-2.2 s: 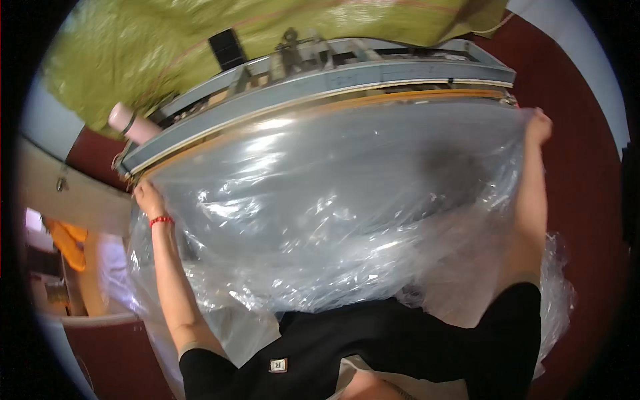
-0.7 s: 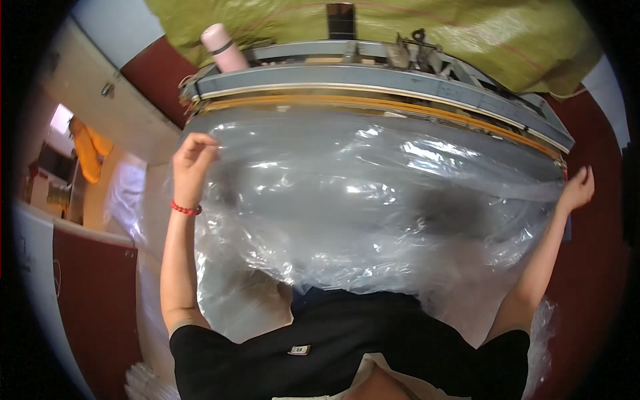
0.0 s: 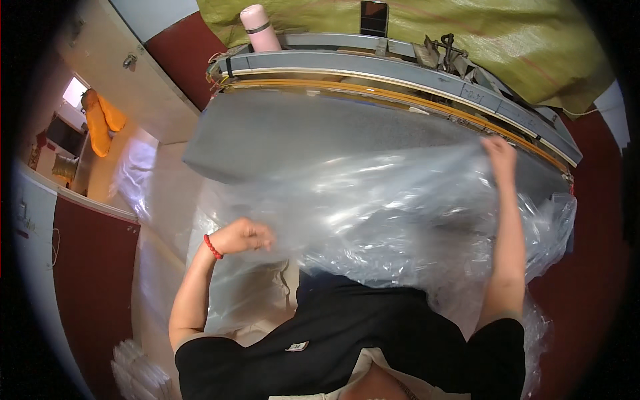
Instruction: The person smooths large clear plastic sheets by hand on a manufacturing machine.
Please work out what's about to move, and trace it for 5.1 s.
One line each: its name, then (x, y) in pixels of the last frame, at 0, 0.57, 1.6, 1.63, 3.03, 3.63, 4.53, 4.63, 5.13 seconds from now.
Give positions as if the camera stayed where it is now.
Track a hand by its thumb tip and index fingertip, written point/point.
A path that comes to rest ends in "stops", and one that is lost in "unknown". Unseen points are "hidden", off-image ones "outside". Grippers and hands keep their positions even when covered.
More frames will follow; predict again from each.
large clear plastic sheet: (400, 220) (412, 208) (440, 242) (442, 240) (400, 221) (418, 213) (426, 191) (424, 189) (431, 214)
left hand: (267, 238)/(272, 239) (175, 84)/(171, 82) (480, 272)/(493, 246) (477, 254)/(492, 225) (323, 161)/(320, 146) (288, 108)/(290, 110) (250, 84)/(256, 87) (246, 85)/(250, 95) (335, 107)/(335, 113)
right hand: (486, 141)/(487, 143) (579, 233)/(580, 240) (569, 220)/(571, 226) (570, 221)/(572, 227) (578, 228)/(577, 233) (590, 228)/(588, 229) (564, 171)/(563, 173) (562, 167)/(561, 170) (583, 254)/(583, 260)

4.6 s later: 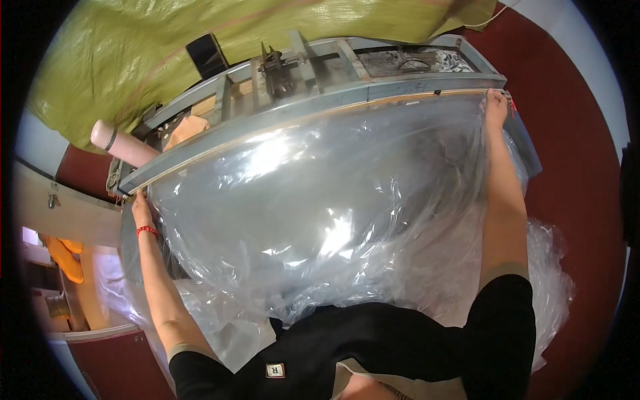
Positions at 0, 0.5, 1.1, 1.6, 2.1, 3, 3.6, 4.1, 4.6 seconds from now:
large clear plastic sheet: (330, 210) (346, 237) (293, 300) (295, 278) (263, 265) (387, 240) (386, 230) (407, 238) (356, 280)
left hand: (137, 191)/(146, 197) (189, 199)/(194, 202) (205, 247)/(199, 247) (212, 269)/(212, 269) (97, 258)/(94, 260) (351, 179)/(359, 173) (478, 242)/(480, 234) (479, 218)/(480, 220) (188, 393)/(209, 375)
right hand: (489, 90)/(490, 92) (554, 167)/(558, 171) (224, 235)/(220, 230) (268, 169)/(264, 172) (498, 116)/(496, 117) (526, 139)/(527, 144) (521, 135)/(522, 139) stops

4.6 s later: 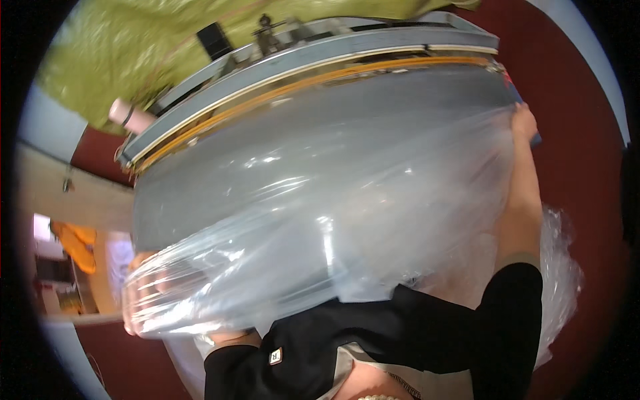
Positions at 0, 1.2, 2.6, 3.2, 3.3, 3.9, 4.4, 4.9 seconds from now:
large clear plastic sheet: (340, 225) (306, 197) (324, 181) (335, 162) (334, 163) (286, 191) (322, 204) (337, 201)
left hand: (162, 317)/(182, 289) (157, 210)/(148, 179) (157, 168)/(161, 170) (154, 158)/(157, 160) (152, 160)/(156, 161) (132, 188)/(129, 187) (168, 244)/(167, 234) (213, 222)/(198, 209)
right hand: (520, 104)/(522, 108) (525, 107)/(528, 111) (519, 79)/(518, 78) (491, 65)/(495, 69) (496, 66)/(500, 68) (283, 76)/(287, 66) (451, 108)/(457, 111) (485, 118)/(491, 123)

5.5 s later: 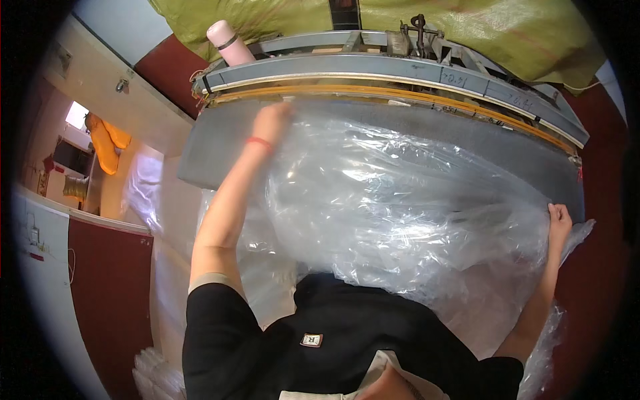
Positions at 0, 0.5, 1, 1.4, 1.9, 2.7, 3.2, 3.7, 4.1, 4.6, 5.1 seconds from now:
large clear plastic sheet: (395, 210) (397, 212) (415, 201) (402, 189) (399, 190) (393, 223) (380, 231) (370, 227) (364, 196) (425, 229) (433, 241)
left hand: (292, 112)/(293, 113) (306, 114)/(299, 106) (268, 85)/(273, 89) (271, 88)/(272, 92) (248, 96)/(245, 95) (340, 143)/(344, 142) (341, 163)/(333, 145) (199, 210)/(202, 207) (222, 145)/(205, 130) (205, 122)/(202, 118) (488, 276)/(507, 263)
right hand: (553, 205)/(555, 212) (561, 224)/(561, 230) (565, 164)/(562, 163) (543, 132)/(543, 137) (550, 133)/(549, 135) (531, 215)/(535, 225) (374, 135)/(371, 134) (582, 150)/(578, 145) (585, 199)/(584, 198) (579, 201)/(579, 205) (578, 203)/(578, 208)

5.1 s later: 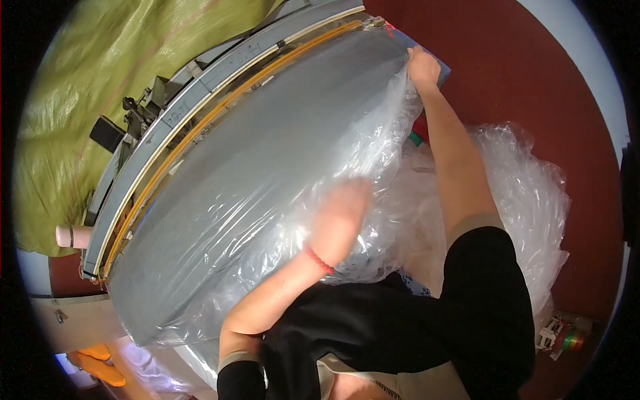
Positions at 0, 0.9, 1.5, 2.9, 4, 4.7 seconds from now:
large clear plastic sheet: (320, 215) (301, 227) (298, 230) (242, 250) (249, 216) (246, 201)
left hand: (362, 212)/(366, 185) (290, 274)/(247, 249) (294, 280)/(266, 249) (151, 276)/(142, 269) (116, 251)/(120, 252) (112, 259)/(117, 259)
right hand: (411, 51)/(417, 55) (410, 50)/(415, 53) (411, 47)/(417, 49) (419, 48)/(425, 50) (410, 24)/(408, 23) (361, 25)/(364, 27)

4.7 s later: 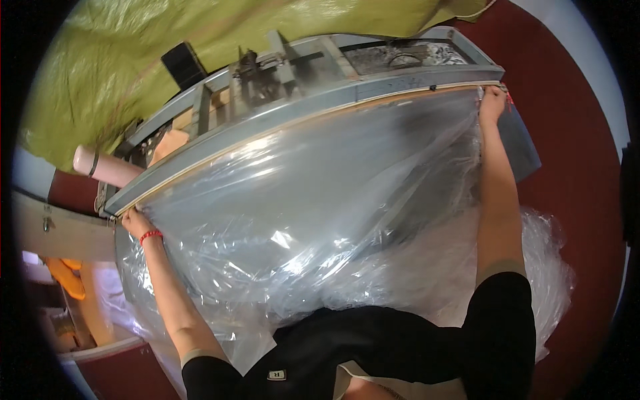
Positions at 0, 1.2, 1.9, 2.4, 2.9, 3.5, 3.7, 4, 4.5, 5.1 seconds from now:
large clear plastic sheet: (330, 215) (348, 231) (342, 236) (318, 265) (331, 234) (321, 256) (321, 252) (322, 241) (312, 224) (318, 224)
left hand: (133, 203)/(138, 204) (236, 279)/(218, 248) (231, 313)/(209, 298) (175, 282)/(188, 280) (183, 278)/(174, 268) (188, 257)/(181, 246) (181, 239)/(173, 233) (156, 218)/(158, 218) (140, 195)/(140, 199) (138, 204)/(136, 204)
right hand: (486, 84)/(486, 88) (498, 137)/(501, 140) (501, 133)/(504, 134) (503, 134)/(504, 134) (503, 134)/(504, 134) (504, 134)/(506, 135) (506, 133)/(508, 133) (504, 115)/(501, 113) (458, 83)/(461, 87) (495, 97)/(496, 91)

